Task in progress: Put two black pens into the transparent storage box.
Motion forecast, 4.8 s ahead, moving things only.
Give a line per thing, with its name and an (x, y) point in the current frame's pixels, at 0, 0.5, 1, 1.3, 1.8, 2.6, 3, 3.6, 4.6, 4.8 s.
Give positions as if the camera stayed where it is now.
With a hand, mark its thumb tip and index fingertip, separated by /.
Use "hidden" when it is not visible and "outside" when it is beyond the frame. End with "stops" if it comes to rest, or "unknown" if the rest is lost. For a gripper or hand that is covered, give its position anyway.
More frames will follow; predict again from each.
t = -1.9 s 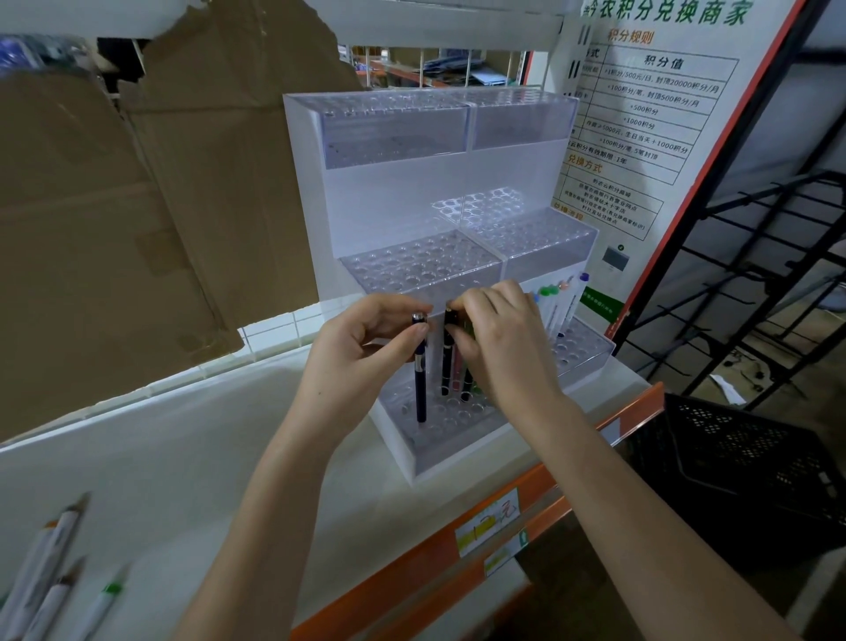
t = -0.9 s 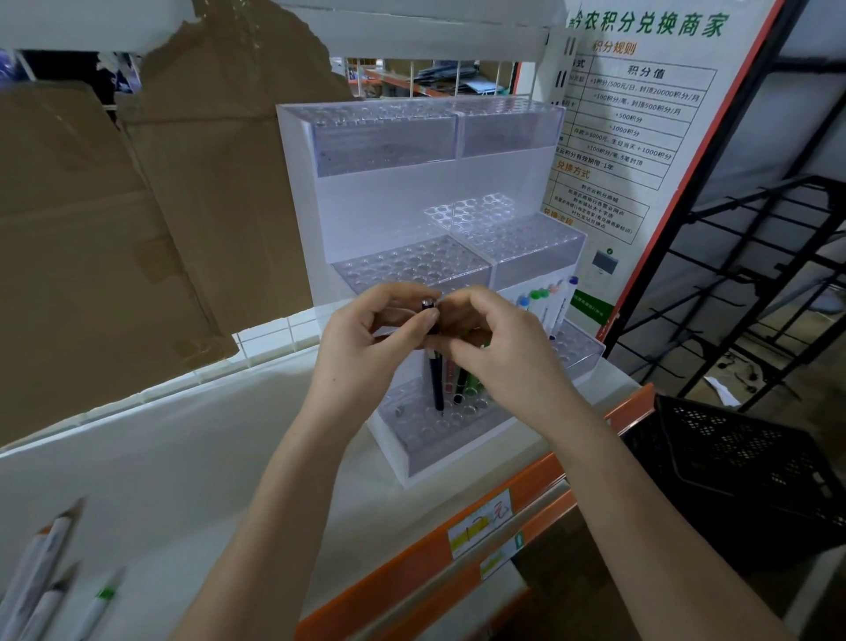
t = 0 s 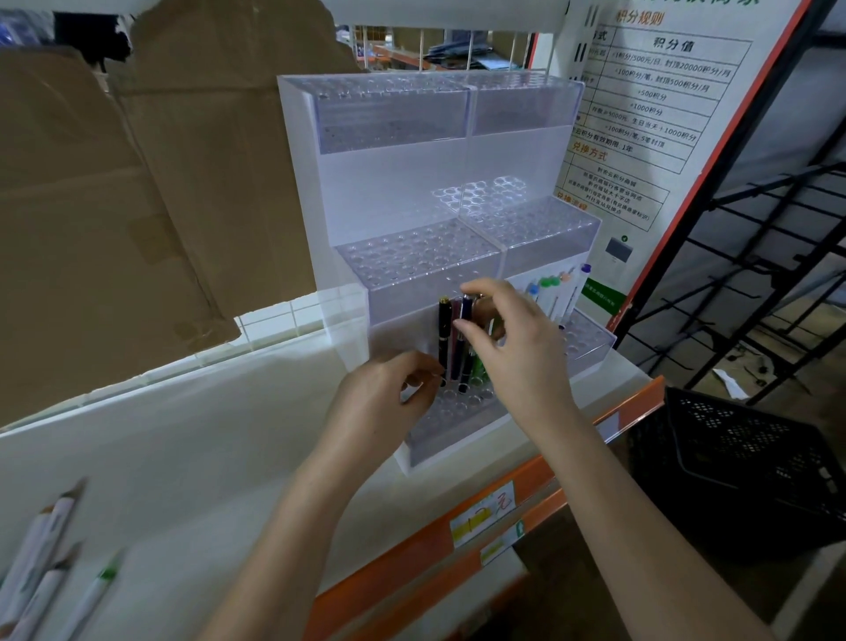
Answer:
left hand: (431, 374)/(444, 365) (431, 371)/(446, 361) (428, 372)/(441, 364) (385, 382)/(394, 372) (219, 524)/(226, 509) outside outside outside outside outside
right hand: (455, 322)/(463, 287) (452, 323)/(466, 315) (456, 311)/(462, 303) (415, 342)/(415, 336) (272, 514)/(272, 497) outside outside outside outside outside

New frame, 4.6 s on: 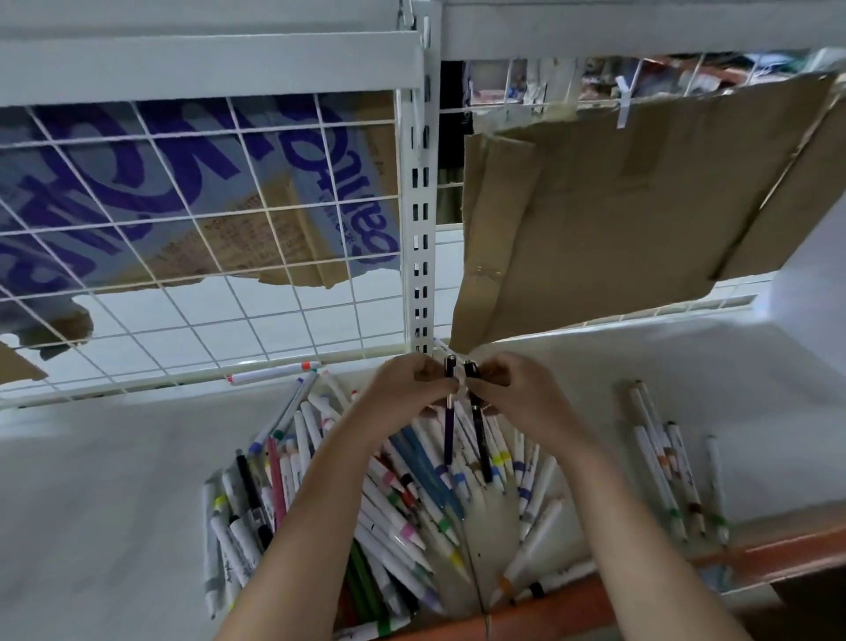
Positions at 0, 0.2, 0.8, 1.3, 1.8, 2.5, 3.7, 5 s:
blue-black pen with silver clip: (449, 412) (512, 382) outside outside outside outside outside outside
black pen with gold trim: (478, 423) (537, 406) outside outside outside outside outside outside
left hand: (457, 381)/(453, 380) (516, 351)/(517, 343) outside outside outside outside outside outside
right hand: (461, 377)/(468, 379) (531, 362)/(536, 357) outside outside outside outside outside outside

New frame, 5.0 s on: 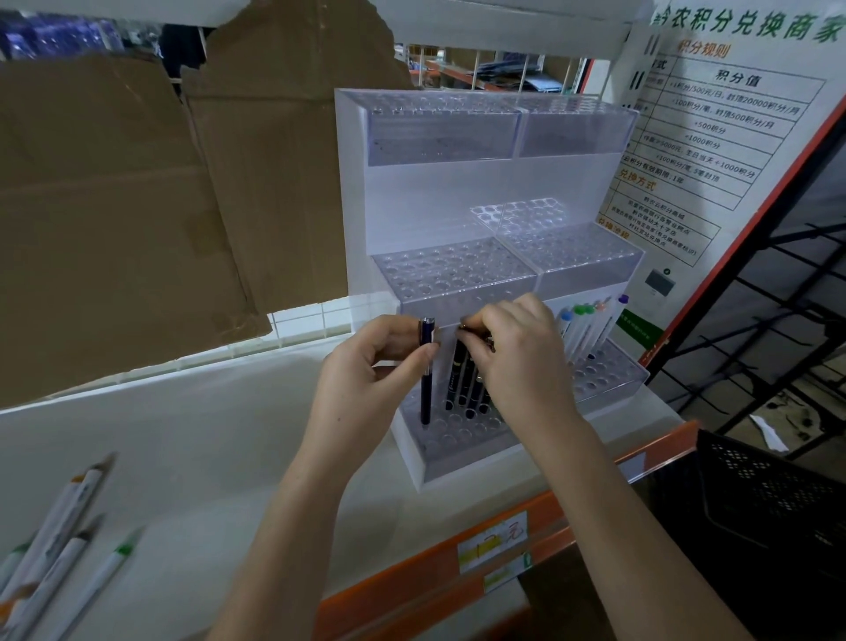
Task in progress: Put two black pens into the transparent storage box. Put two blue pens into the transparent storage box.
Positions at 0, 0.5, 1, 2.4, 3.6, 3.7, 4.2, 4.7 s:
blue-black pen with silver clip: (427, 371) (436, 372) (493, 360) (466, 381) hidden hidden hidden hidden
left hand: (432, 346)/(437, 335) (451, 347)/(451, 336) (452, 373)/(453, 358) (431, 385)/(440, 380) outside outside outside outside
right hand: (462, 335)/(471, 331) (462, 328)/(466, 326) (502, 317)/(505, 308) (475, 359)/(474, 345) (43, 604)/(49, 580) outside outside outside

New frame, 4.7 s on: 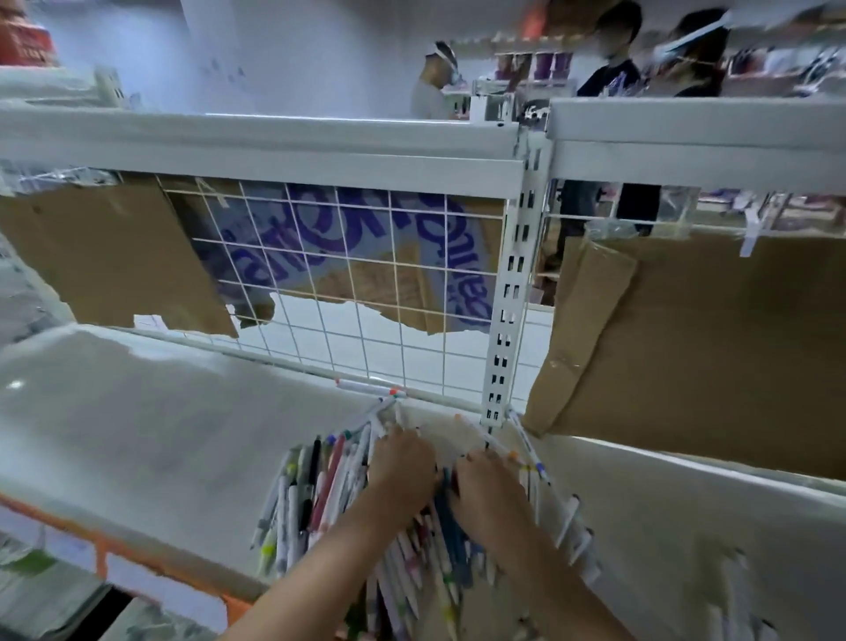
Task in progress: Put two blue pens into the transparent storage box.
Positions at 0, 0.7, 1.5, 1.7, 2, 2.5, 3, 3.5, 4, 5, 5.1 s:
light blue pen: (443, 522) (459, 522) outside outside outside outside outside outside outside outside outside
light blue pen: (457, 529) (475, 537) outside outside outside outside outside outside outside outside outside
left hand: (429, 458)/(412, 452) (458, 465)/(447, 441) (750, 615)/(758, 619) outside outside outside outside outside outside outside outside
right hand: (451, 473)/(455, 472) (473, 480)/(482, 499) outside outside unknown

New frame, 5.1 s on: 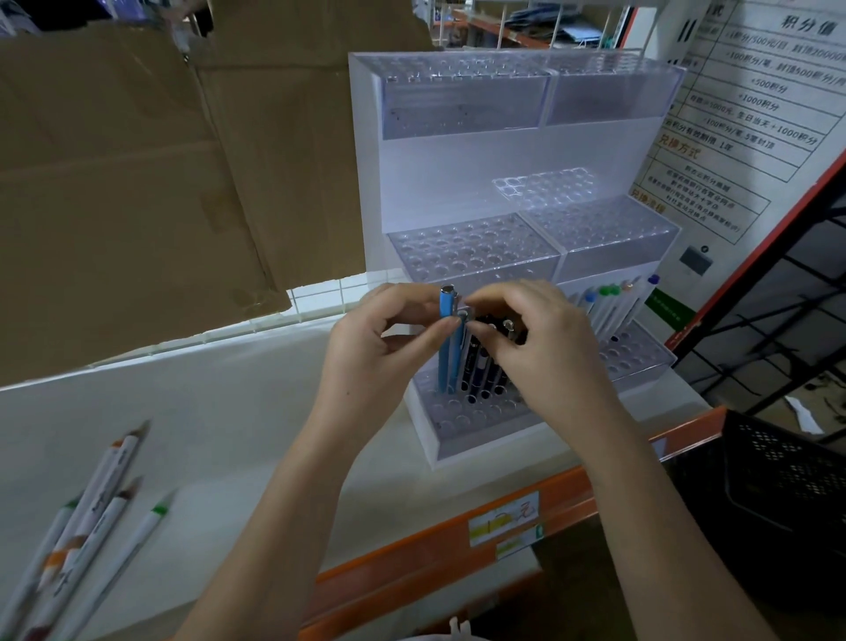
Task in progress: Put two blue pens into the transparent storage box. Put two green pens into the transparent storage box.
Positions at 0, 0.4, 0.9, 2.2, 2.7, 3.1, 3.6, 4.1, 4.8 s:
light blue pen: (446, 340) (469, 340) (477, 350) (462, 363) (462, 359) stops
white pen with green ends: (114, 570) (114, 570) (114, 570) (114, 570) (114, 570) (114, 570) (114, 570) (114, 570) (139, 555)
left hand: (455, 319)/(459, 294) (476, 322)/(482, 298) (418, 354)/(432, 350) (413, 379)/(426, 374) (401, 390)/(413, 387) (387, 398)/(397, 396) (346, 410)/(351, 399) (26, 551)/(38, 543) (19, 522)/(38, 505)
right hand: (469, 323)/(466, 303) (465, 335)/(466, 309) (476, 334)/(489, 309) (467, 347)/(471, 331) (471, 347)/(475, 319) (472, 352)/(481, 321) (411, 400)/(413, 372) (141, 543)/(141, 522) (123, 488)/(163, 439)

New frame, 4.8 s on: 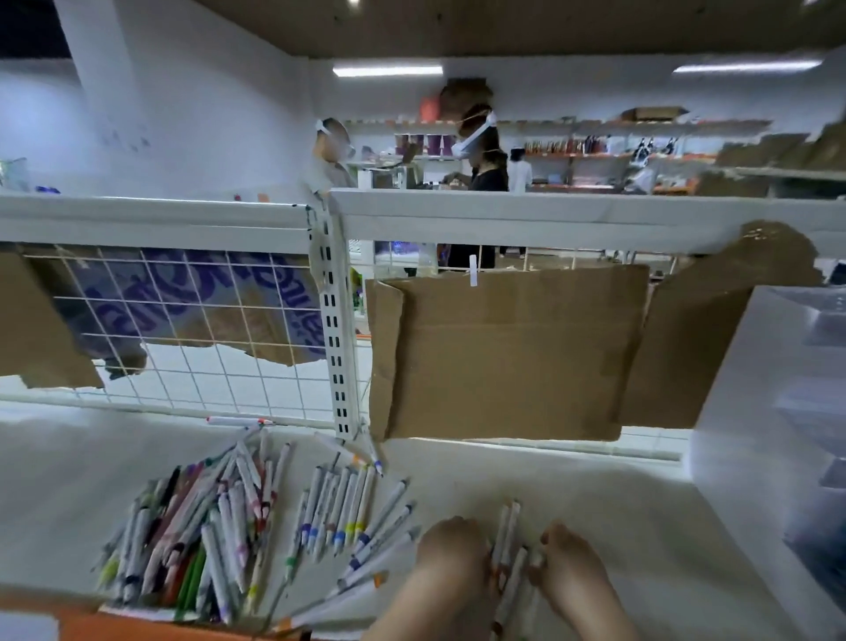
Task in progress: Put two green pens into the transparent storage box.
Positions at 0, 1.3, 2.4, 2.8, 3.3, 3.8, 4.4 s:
white pen with green ends: (531, 601) outside outside outside outside stops
left hand: (479, 533)/(470, 527) outside outside outside outside outside outside
right hand: (523, 539)/(539, 512) outside outside outside outside outside outside

